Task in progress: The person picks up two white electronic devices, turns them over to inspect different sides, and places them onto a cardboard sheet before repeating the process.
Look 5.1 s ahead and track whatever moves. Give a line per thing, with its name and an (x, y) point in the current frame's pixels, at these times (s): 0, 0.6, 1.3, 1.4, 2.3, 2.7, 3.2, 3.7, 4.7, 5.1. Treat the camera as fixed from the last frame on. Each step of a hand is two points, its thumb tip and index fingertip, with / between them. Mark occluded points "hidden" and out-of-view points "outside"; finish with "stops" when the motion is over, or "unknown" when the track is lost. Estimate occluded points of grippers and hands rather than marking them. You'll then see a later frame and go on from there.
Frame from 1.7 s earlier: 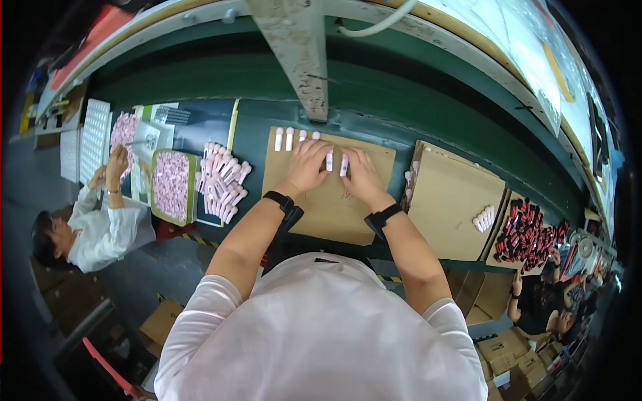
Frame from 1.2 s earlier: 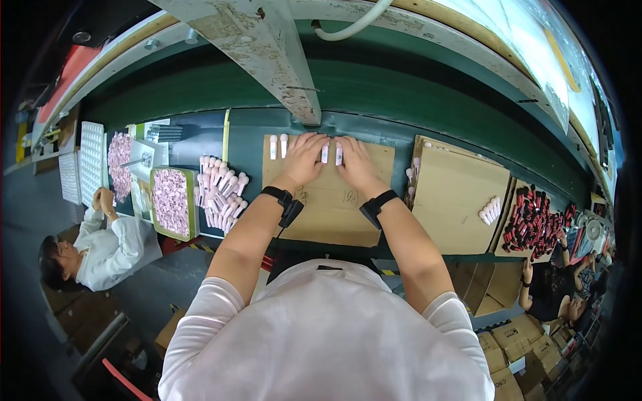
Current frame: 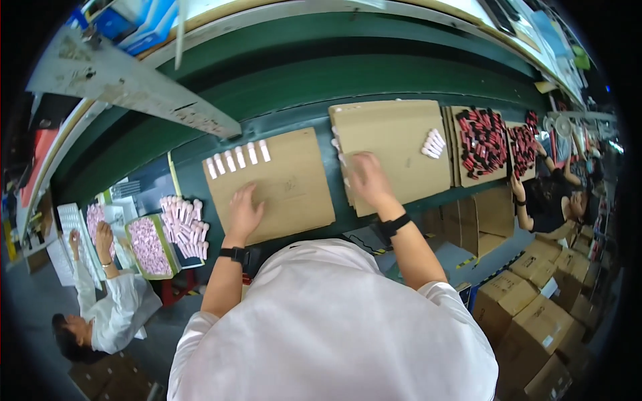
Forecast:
white mini wand device: hidden hidden hidden hidden (255, 251) (273, 297) (286, 297) (294, 290) (396, 244) (397, 222)
white mini wand device: hidden hidden hidden hidden (268, 246) (285, 297) (298, 300) (304, 296) (386, 238) (417, 212)
left hand: (260, 203)/(254, 185) (278, 210)/(274, 202) (272, 215)/(267, 209) (270, 215)/(266, 210) (252, 264)/(246, 256) (274, 311)/(268, 303) (296, 304)/(277, 297) (294, 296)/(280, 285) (405, 252)/(399, 238) (404, 228)/(391, 209)
right hand: (354, 174)/(354, 157) (434, 157)/(437, 148) (394, 158)/(395, 148) (374, 169)/(373, 156) (274, 245)/(251, 243) (296, 287)/(269, 289) (307, 292)/(283, 293) (315, 286)/(295, 288) (407, 247)/(409, 227) (425, 218)/(427, 199)

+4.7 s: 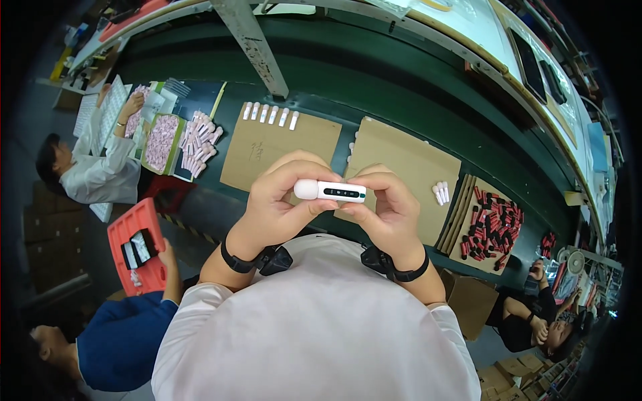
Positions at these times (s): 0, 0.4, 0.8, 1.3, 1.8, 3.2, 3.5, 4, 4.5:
white mini wand device: (330, 190) (349, 170) (346, 172) (271, 143) (223, 127) (256, 134) (285, 141) (303, 141) (301, 138)
white mini wand device: (328, 189) (368, 185) (360, 176) (298, 153) (252, 138) (276, 142) (309, 151) (315, 147) (314, 148)
left hand: (334, 202)/(332, 179) (344, 179)/(340, 155) (344, 184)/(348, 157) (287, 149)/(288, 127) (243, 135)/(250, 115) (267, 131)/(270, 128) (289, 148)/(290, 141) (297, 161)/(302, 154) (300, 152)/(312, 134)
right hand: (342, 210)/(351, 187) (375, 198)/(382, 177) (367, 177)/(370, 150) (298, 153)/(301, 127) (252, 140)/(260, 118) (282, 134)/(283, 127) (308, 152)/(313, 147) (312, 162)/(311, 156) (315, 158)/(316, 138)

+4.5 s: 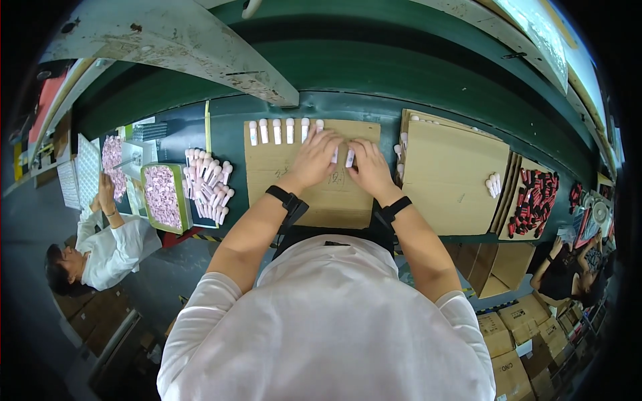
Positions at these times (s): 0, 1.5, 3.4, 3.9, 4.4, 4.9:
white mini wand device: (335, 154) (335, 131) stops
white mini wand device: (350, 156) (349, 132) stops
white mini wand device: hidden (491, 187) (330, 324) (337, 308) (317, 234) (374, 144)
left hand: (334, 164)/(344, 142) (327, 143)/(331, 116) (308, 313)/(309, 317) (317, 298)/(314, 275) (295, 215)/(329, 214) (332, 165)/(335, 165)
right hand: (353, 167)/(350, 144) (487, 189)/(497, 183) (328, 310)/(332, 311) (336, 297)/(345, 300) (337, 254)/(344, 234) (378, 137)/(379, 128)

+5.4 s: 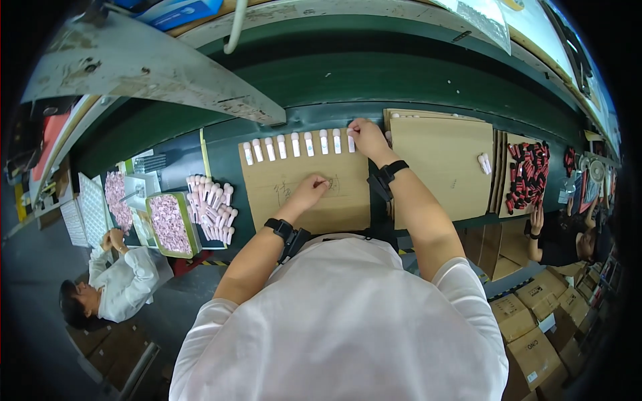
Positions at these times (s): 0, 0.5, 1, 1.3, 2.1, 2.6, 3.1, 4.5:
white mini wand device: (483, 164) (483, 164) (480, 163) (439, 163) (316, 291) (290, 322) (285, 321) (281, 289)
white mini wand device: (487, 162) (487, 162) (485, 161) (445, 160) (415, 228) (360, 315) (352, 320) (306, 289)
left hand: (328, 183)/(326, 184) (322, 182)/(321, 184) (325, 185)/(325, 187) (335, 181)/(334, 180) (314, 273)/(312, 254) (298, 304)/(295, 290) (291, 304)/(287, 292) (296, 272)/(287, 239)
right hand: (350, 131)/(351, 128) (413, 141)/(416, 130) (478, 167)/(487, 161) (441, 174)/(447, 160) (336, 275)/(327, 270) (361, 295)/(362, 286) (352, 297)/(350, 293) (315, 270)/(311, 246)

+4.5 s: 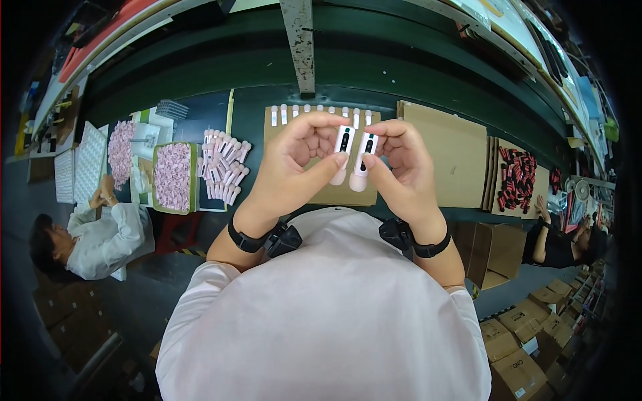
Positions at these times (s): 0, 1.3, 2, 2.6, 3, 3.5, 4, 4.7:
white mini wand device: (342, 153) (367, 158) (272, 143) (270, 137) stops
white mini wand device: (363, 160) (377, 158) (288, 144) (282, 137) stops
brown cardboard sheet: (446, 158) (446, 158) (446, 158) (446, 158) (446, 158) (446, 158) (440, 159) (540, 184)
left hand: (346, 159)/(347, 120) (357, 146)/(352, 141) (277, 157)/(275, 151) (278, 157)/(279, 150) (279, 155)/(281, 147) (295, 173)/(296, 164) (321, 166)/(323, 157) (326, 158)/(327, 150)
right hand: (363, 161)/(367, 131) (366, 147)/(364, 140) (295, 154)/(295, 146) (290, 157)/(287, 149) (295, 154)/(292, 146) (431, 201)/(437, 204) (434, 197)/(435, 200) (521, 246)/(527, 230)

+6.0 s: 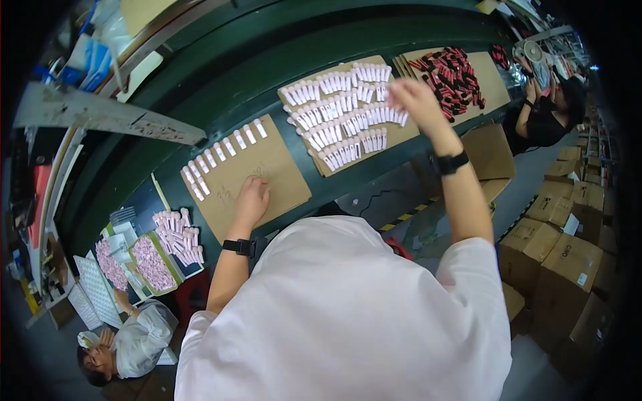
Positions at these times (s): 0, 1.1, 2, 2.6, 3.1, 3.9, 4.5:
white mini wand device: (383, 138) (385, 128) (186, 235) (130, 283) (124, 285) (138, 250) (153, 244)
left hand: (266, 190)/(263, 183) (303, 171)/(299, 163) (226, 229)/(214, 210) (184, 263)/(169, 250) (181, 263)/(168, 250) (185, 233)/(181, 222) (197, 224)/(208, 226)
right hand: (392, 87)/(389, 96) (379, 141)/(382, 136) (255, 213)/(241, 193) (200, 255)/(187, 241) (196, 256)/(181, 244) (197, 220)/(191, 208) (185, 198)/(183, 195)

